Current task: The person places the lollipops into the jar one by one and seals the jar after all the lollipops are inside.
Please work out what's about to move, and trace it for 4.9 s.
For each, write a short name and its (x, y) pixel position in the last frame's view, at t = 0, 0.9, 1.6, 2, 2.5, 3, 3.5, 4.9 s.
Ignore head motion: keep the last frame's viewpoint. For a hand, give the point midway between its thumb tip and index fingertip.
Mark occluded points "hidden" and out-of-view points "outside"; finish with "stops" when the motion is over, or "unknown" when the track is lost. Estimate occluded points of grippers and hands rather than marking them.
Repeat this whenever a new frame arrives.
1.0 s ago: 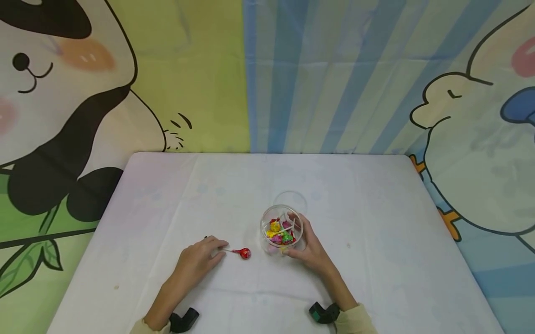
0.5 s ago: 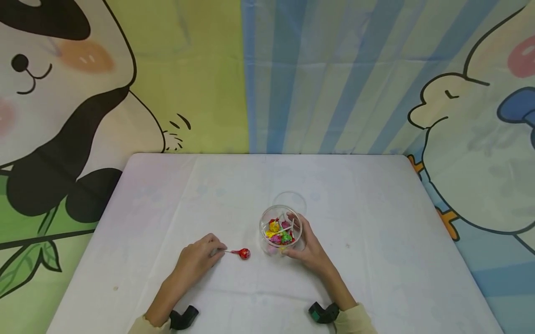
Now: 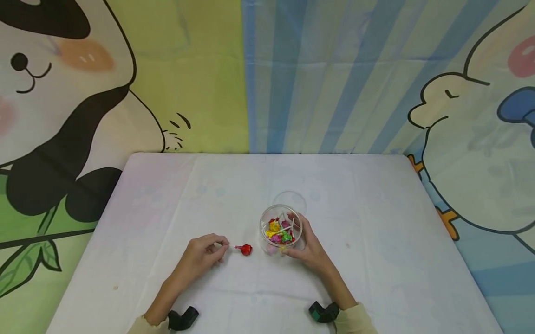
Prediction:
red lollipop: (245, 250) (268, 226) (274, 235) stops
clear round jar lid: (290, 203) (290, 203) (290, 203) (290, 203) (290, 203) (290, 203) (286, 197) (280, 224)
left hand: (225, 250) (255, 227) (271, 223) (268, 220) (256, 194) (283, 208) (281, 202) (270, 234)

